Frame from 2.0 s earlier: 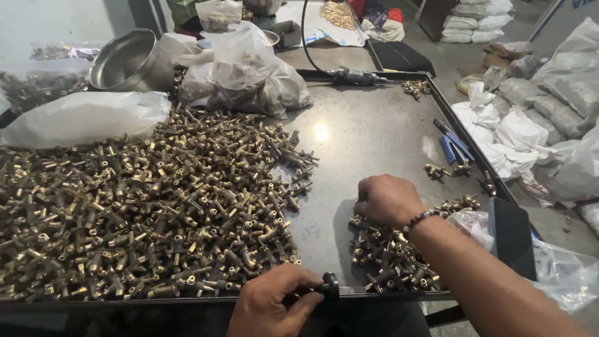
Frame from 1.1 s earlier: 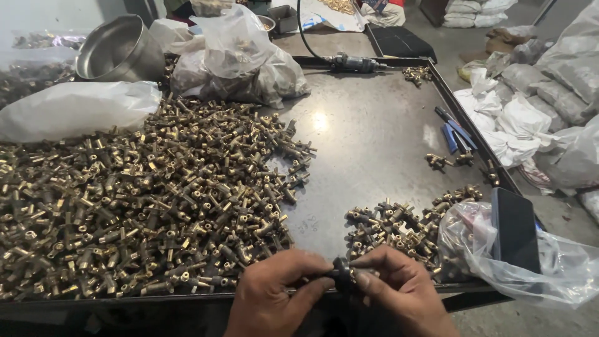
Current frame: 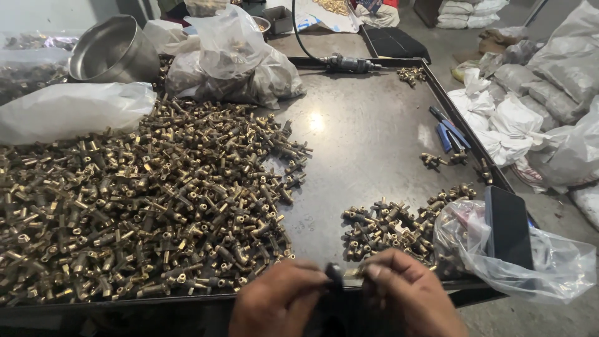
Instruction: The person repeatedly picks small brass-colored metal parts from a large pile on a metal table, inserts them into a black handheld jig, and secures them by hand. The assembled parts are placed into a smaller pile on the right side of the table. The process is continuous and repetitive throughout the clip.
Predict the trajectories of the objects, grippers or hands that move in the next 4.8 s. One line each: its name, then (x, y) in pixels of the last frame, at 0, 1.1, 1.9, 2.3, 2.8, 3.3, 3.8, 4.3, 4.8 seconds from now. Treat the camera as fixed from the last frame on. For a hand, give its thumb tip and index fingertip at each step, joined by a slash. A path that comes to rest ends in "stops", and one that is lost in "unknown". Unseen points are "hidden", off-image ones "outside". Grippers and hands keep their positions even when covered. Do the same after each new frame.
black round knob jig: (334, 277) (322, 281) (324, 261) (324, 282) (338, 282) (319, 268) (319, 267) (322, 254) (330, 265)
brass valve fitting: hidden (353, 202) (350, 258) (341, 283) (359, 287) (292, 171) hidden hidden hidden
brass valve fitting: hidden hidden hidden hidden hidden hidden (363, 197) (361, 237) (351, 266)
left hand: (321, 288)/(320, 277) (310, 289)/(308, 274) (313, 270)/(312, 256) (309, 277)/(315, 273) (324, 294)/(326, 284) (307, 279)/(306, 266) (310, 277)/(306, 266) (314, 266)/(311, 255) (318, 274)/(320, 263)
right hand: (370, 277)/(363, 273) (351, 211)/(362, 205) (366, 262)/(359, 251) (358, 292)/(354, 279) (365, 282)/(361, 276) (341, 206)/(343, 151) (356, 207)/(369, 197) (367, 230)/(362, 225) (364, 275)/(357, 261)

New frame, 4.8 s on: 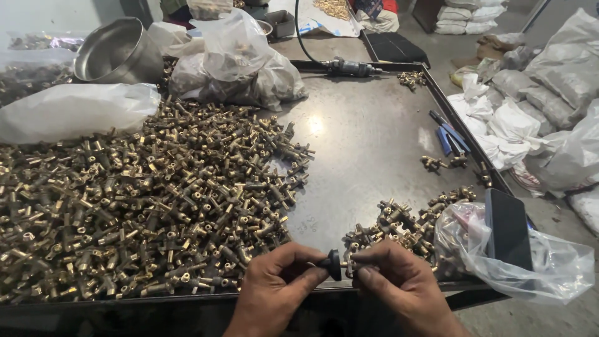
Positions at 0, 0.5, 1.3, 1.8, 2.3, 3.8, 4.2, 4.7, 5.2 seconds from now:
black round knob jig: (333, 265) (339, 275) (347, 283) (324, 260) (326, 267) (321, 261) (333, 261) (333, 262) (327, 272)
brass valve fitting: (354, 266) (352, 274) (362, 291) (381, 255) hidden hidden hidden hidden hidden
brass valve fitting: hidden hidden hidden hidden hidden (357, 221) (353, 262) (353, 265) (342, 272)
left hand: (322, 274)/(323, 263) (327, 286)/(327, 273) (332, 292)/(335, 281) (317, 271)/(311, 258) (315, 276)/(312, 263) (312, 272)/(310, 260) (323, 272)/(321, 261) (324, 272)/(322, 259) (315, 267)/(320, 261)
right hand: (367, 275)/(359, 261) (364, 284)/(359, 271) (368, 283)/(359, 277) (391, 253)/(382, 248) (330, 192)/(329, 162) (370, 219)/(362, 209) (365, 256)/(353, 265) (365, 257)/(352, 266) (350, 279)/(341, 269)

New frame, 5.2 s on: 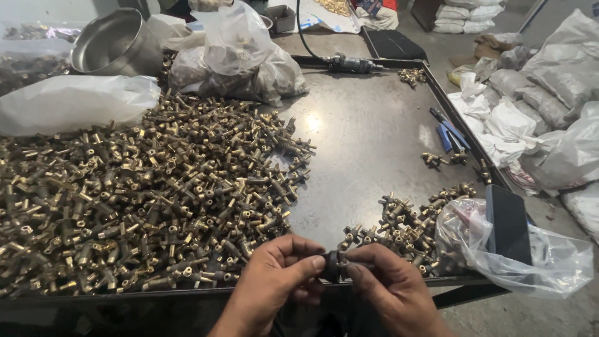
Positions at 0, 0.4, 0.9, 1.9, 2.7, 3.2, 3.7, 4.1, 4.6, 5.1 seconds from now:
black round knob jig: (331, 266) (342, 265) (325, 256) (325, 252) (335, 255) (332, 273) (342, 263) (335, 257) (333, 261) (330, 263)
brass valve fitting: (345, 266) (359, 267) (369, 226) hidden hidden hidden hidden hidden hidden hidden
brass valve fitting: hidden hidden hidden (364, 222) (358, 257) (345, 275) (358, 267) (376, 254) (334, 217) hidden
left hand: (319, 260)/(324, 255) (327, 274)/(327, 259) (315, 266)/(314, 256) (317, 261)/(314, 251) (325, 266)/(323, 255) (318, 263)/(323, 258) (326, 270)/(327, 257) (325, 266)/(324, 256) (322, 267)/(322, 255) (321, 270)/(318, 259)
right hand: (354, 272)/(345, 263) (362, 258)/(355, 272) (388, 220)/(368, 222) (358, 224)/(364, 217) (368, 259)/(360, 250) (359, 286)/(355, 273) (364, 269)/(356, 261) (391, 253)/(381, 250) (342, 212)/(333, 211) (372, 232)/(370, 220)

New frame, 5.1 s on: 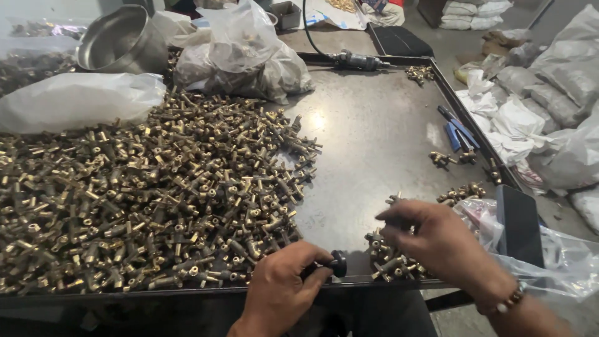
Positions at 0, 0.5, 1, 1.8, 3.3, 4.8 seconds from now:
black round knob jig: (338, 264) (339, 265) (338, 258) (331, 215) (333, 228) (366, 244)
brass valve fitting: hidden (363, 234) (366, 253) (332, 230) (385, 240) (393, 246)
left hand: (328, 271)/(325, 260) (330, 272)/(327, 261) (328, 266)/(327, 251) (326, 237)/(327, 229) (334, 229)/(336, 218) (352, 249)/(352, 237)
right hand: (379, 233)/(378, 221) (370, 242)/(369, 234) (384, 238)/(375, 232) (351, 213)/(345, 197) (396, 246)/(387, 234) (402, 252)/(395, 241)

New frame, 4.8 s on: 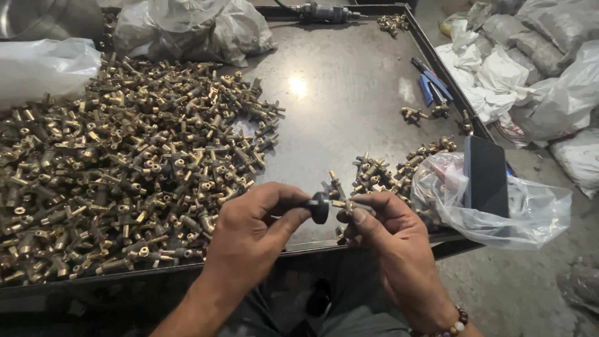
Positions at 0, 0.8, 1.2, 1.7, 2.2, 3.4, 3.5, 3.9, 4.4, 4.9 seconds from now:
black round knob jig: (319, 208) (324, 283) (313, 294) (318, 310) (319, 306) (285, 280) (283, 278) (277, 284) (297, 302) (280, 258)
brass valve fitting: (351, 208) (340, 280) (326, 293) (338, 310) (340, 309) (333, 294) (332, 282) hidden hidden hidden
brass valve fitting: (335, 185) (335, 185) (335, 185) (335, 185) (335, 185) (335, 185) (335, 185) (339, 186) (344, 187) (321, 241)
left hand: (304, 213)/(305, 202) (309, 292)/(309, 275) (295, 292)/(301, 281) (297, 317)/(302, 303) (301, 318)/(305, 297) unknown
right hand: (360, 213)/(353, 203) (342, 289)/(335, 273) (336, 305)/(336, 287) (337, 317)/(335, 305) (341, 315)/(338, 306) (335, 299)/(332, 288) (341, 281)/(338, 275) (304, 175)/(307, 136) (342, 197)/(354, 187) (331, 256)/(329, 240)

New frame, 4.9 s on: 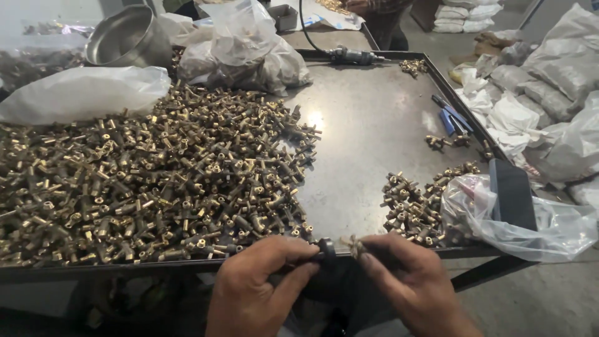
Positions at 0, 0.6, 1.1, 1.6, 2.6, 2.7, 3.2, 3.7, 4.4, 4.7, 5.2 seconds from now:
black round knob jig: (326, 253) (342, 285) (351, 276) (309, 271) (327, 269) (327, 259) (345, 255) (332, 279) (308, 270) (308, 282) (329, 266)
brass valve fitting: (356, 247) (355, 281) (371, 283) hidden hidden hidden hidden hidden hidden hidden hidden
brass valve fitting: hidden hidden hidden hidden (372, 172) (367, 198) (368, 255) (348, 277) hidden hidden hidden
left hand: (313, 271)/(311, 253) (327, 285)/(330, 277) (330, 289)/(331, 275) (297, 287)/(297, 267) (314, 285)/(314, 265) (315, 272)/(315, 255) (329, 269)/(330, 251) (316, 272)/(320, 260) (294, 288)/(292, 270) (295, 295)/(292, 279) (315, 283)/(311, 266)
right hand: (365, 261)/(362, 248) (374, 291)/(365, 272) (386, 284)/(379, 288) (404, 176)/(389, 159) (366, 181)/(370, 180) (370, 199)/(368, 196) (382, 264)/(377, 252) (367, 283)/(361, 272) (351, 198)/(345, 170) (372, 205)/(376, 200) (386, 221)/(383, 216)

